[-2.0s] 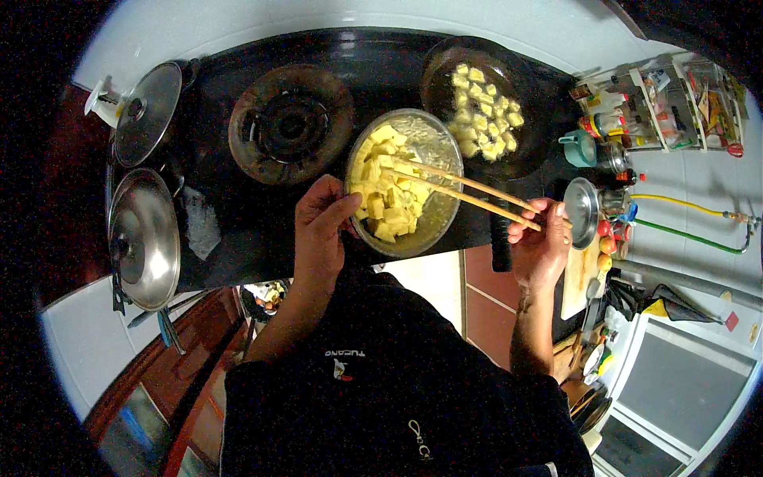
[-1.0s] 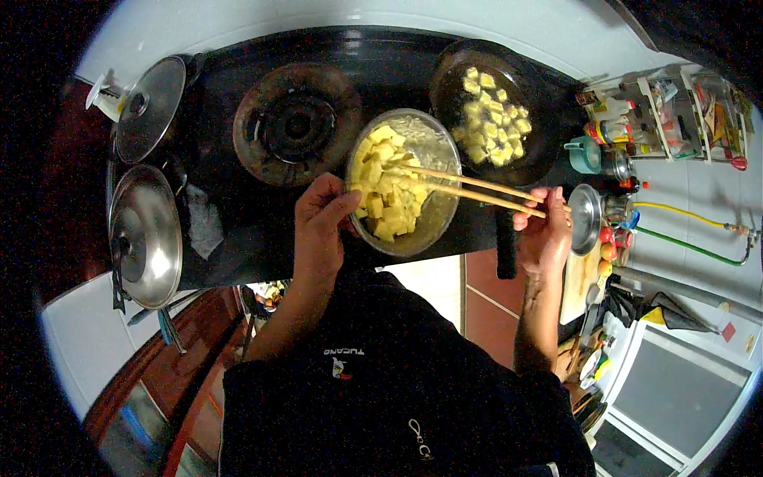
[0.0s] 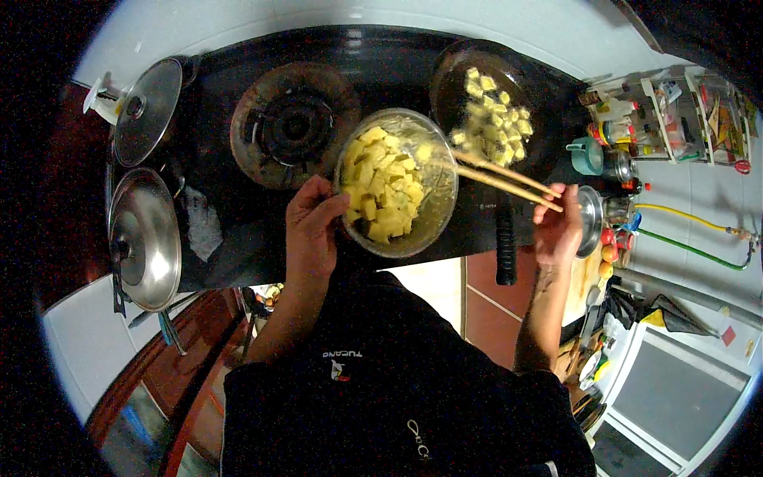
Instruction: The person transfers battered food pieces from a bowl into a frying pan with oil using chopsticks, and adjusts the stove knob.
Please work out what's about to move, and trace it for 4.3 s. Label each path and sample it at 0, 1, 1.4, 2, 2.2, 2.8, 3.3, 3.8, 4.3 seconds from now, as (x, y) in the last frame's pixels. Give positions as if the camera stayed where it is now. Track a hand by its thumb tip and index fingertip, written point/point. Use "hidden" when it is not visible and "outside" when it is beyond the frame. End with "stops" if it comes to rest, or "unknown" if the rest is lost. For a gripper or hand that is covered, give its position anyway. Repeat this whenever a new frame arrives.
metal bowl of battered food: (396, 182) (377, 184) (420, 209) (418, 206) (397, 190) (381, 188) (381, 192) (399, 212) (392, 207)
pair of long wooden chopsticks: (498, 178) (492, 193) (501, 215) (503, 208) (535, 175) (496, 122) (485, 209) (490, 212) (480, 211)
battered food cube: (424, 153) (447, 124) hidden hidden hidden hidden hidden hidden hidden
battered food cube: hidden hidden hidden (439, 196) (482, 140) (455, 112) (455, 112) hidden hidden
left hand: (343, 195)/(331, 201) (320, 204)/(307, 213) (358, 223)/(341, 226) (360, 220)/(346, 227) (341, 208)/(330, 216) (322, 207)/(309, 218) (324, 215)/(313, 221) (336, 228)/(323, 231) (331, 223)/(318, 228)
right hand: (578, 188)/(556, 188) (588, 210)/(563, 205) (581, 226)/(554, 226) (584, 220)/(561, 221) (609, 212)/(589, 208) (560, 141)/(542, 138) (577, 217)/(551, 217) (577, 222)/(551, 221) (571, 211)/(543, 214)

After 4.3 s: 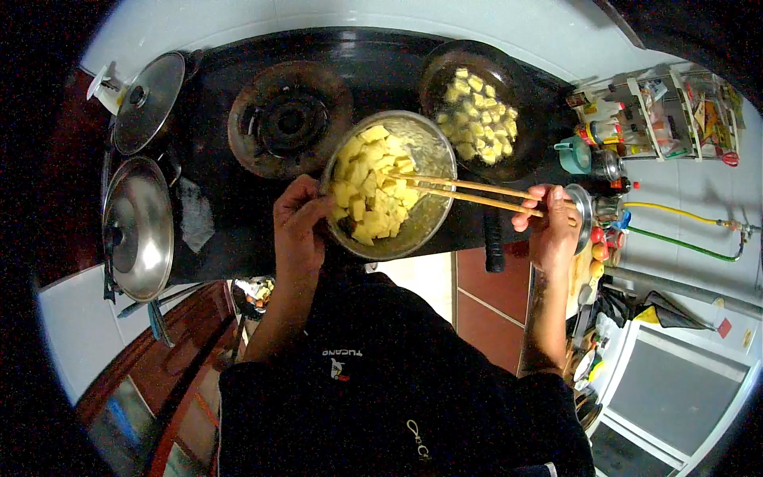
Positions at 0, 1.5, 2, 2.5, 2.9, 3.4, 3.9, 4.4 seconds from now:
metal bowl of battered food: (389, 185) (350, 155) (358, 163) (375, 175) (359, 153) (358, 148) (367, 157) (371, 159)
pair of long wooden chopsticks: (472, 192) (487, 105) (474, 186) (478, 187) (512, 147) (489, 112) (463, 148) (514, 133)
battered food cube: hidden hidden hidden (398, 180) (436, 121) (441, 95) hidden hidden
left hand: (328, 200)/(316, 204) (293, 172)/(285, 177) (297, 181)/(284, 188) (307, 181)/(295, 184) (303, 163)/(291, 169) (301, 164)/(291, 171) (311, 168)/(298, 175) (319, 170)/(306, 176)
right hand: (559, 189)/(533, 194) (541, 121)/(529, 121) (574, 186)/(544, 188) (565, 180)/(537, 185) (609, 168)/(583, 165) (548, 125)/(532, 125) (537, 147)/(516, 150) (603, 160)/(575, 153)

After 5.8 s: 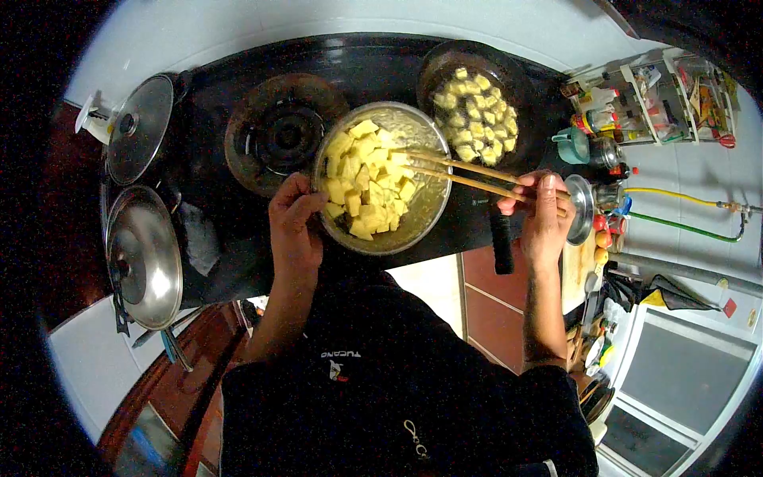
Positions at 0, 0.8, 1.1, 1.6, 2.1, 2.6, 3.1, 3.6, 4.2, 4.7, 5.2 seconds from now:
metal bowl of battered food: (383, 178) (374, 177) (375, 173) (374, 179) (419, 204) (431, 206) (444, 182) (419, 171) (417, 176) (480, 190) (466, 203)
pair of long wooden chopsticks: (479, 176) (528, 136) (501, 128) (522, 144) (522, 236) (532, 239) (562, 189) (538, 114) (563, 116) (549, 212) (542, 210)
battered food cube: (398, 159) (467, 98) (456, 109) hidden hidden hidden hidden hidden hidden hidden hidden
battered food cube: hidden hidden hidden hidden hidden (467, 221) (493, 153) (500, 96) hidden hidden hidden
left hand: (323, 193)/(306, 200) (315, 196)/(305, 207) (313, 192)/(306, 200) (308, 201)/(299, 203) (347, 229)/(339, 225) (362, 232)/(349, 231) (376, 202)/(363, 210) (357, 203)/(350, 209) (358, 211)/(349, 212) (415, 221)/(401, 224) (407, 226)/(398, 234)
right hand: (549, 178)/(524, 182) (609, 174)/(587, 168) (552, 141)/(537, 140) (619, 180)/(590, 169) (583, 237)/(563, 238) (582, 245)/(565, 247) (641, 221)/(614, 219) (581, 122)/(564, 123) (641, 149)/(617, 140) (628, 222)/(602, 222) (622, 231)/(597, 229)

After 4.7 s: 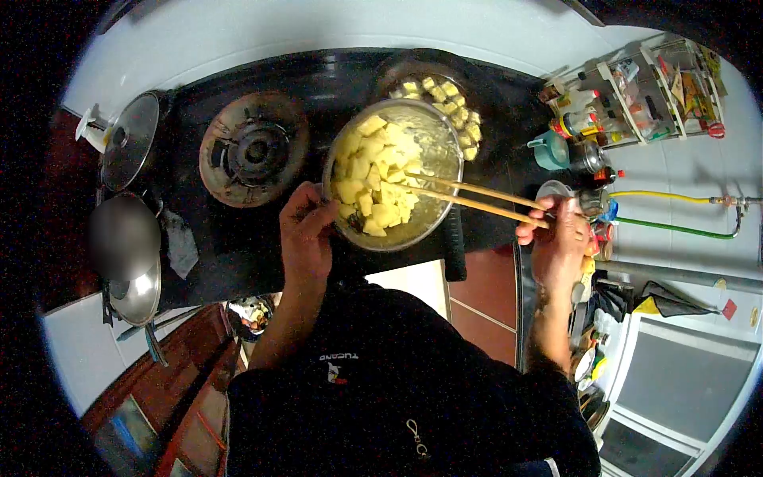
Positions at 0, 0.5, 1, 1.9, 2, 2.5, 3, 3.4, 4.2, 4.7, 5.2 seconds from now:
metal bowl of battered food: (393, 175) (376, 187) (322, 182) (328, 182) (333, 180) (359, 178) (350, 182) (348, 185) (355, 187) (337, 184) (328, 188)
pair of long wooden chopsticks: (477, 197) (470, 195) (494, 128) (486, 113) (475, 154) (428, 221) (438, 196) (436, 194) (434, 184) (497, 149) (472, 116)
battered food cube: hidden (400, 167) (455, 102) hidden hidden hidden hidden hidden hidden hidden hidden
battered food cube: hidden hidden hidden hidden hidden hidden hidden hidden (362, 170) (443, 113) (442, 97)
left hand: (328, 205)/(317, 208) (319, 209)/(311, 216) (267, 214)/(260, 224) (276, 214)/(268, 221) (280, 215)/(272, 221) (309, 218)/(296, 225) (298, 216)/(288, 225) (298, 221)/(290, 229) (302, 220)/(292, 229) (285, 216)/(279, 224) (277, 222)/(272, 232)
right hand: (572, 202)/(543, 205) (567, 213)/(537, 213) (550, 150)/(530, 147) (564, 143)/(544, 139) (566, 163)/(541, 165) (526, 232)/(496, 234) (527, 201)/(500, 205) (521, 195)/(498, 201) (526, 187)/(501, 191) (565, 173)/(545, 171) (516, 123)/(503, 125)

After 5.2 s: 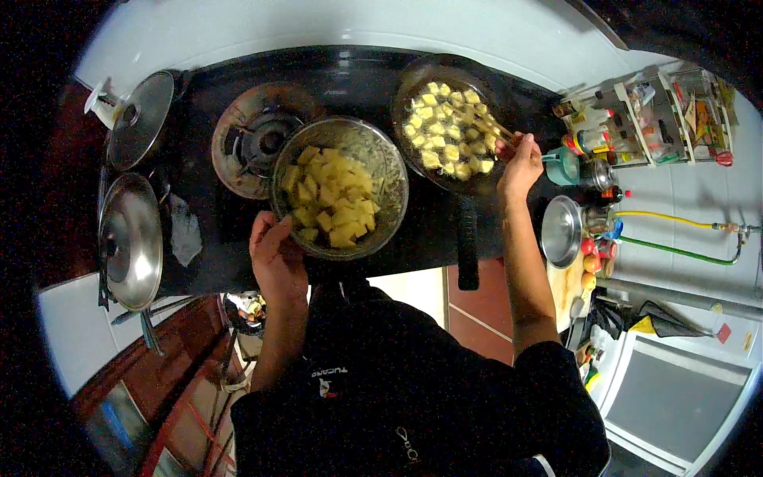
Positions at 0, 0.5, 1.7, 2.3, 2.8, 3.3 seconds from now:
metal bowl of battered food: (340, 188) (356, 189) (372, 204) (358, 191) (350, 188) (364, 191)
pair of long wooden chopsticks: (486, 126) (468, 194) (472, 207) (512, 153) (490, 136) (458, 186)
battered food cube: hidden hidden (394, 197) (474, 123) (455, 116) hidden
left hand: (286, 219)/(280, 229) (299, 222)/(290, 227) (316, 225)/(307, 232) (304, 216)/(293, 222) (295, 216)/(286, 226) (310, 219)/(300, 222)
right hand: (530, 137)/(517, 137) (574, 201)/(543, 199) (563, 201)/(540, 206) (566, 180)/(549, 176) (540, 152)/(524, 150) (550, 195)/(525, 195)

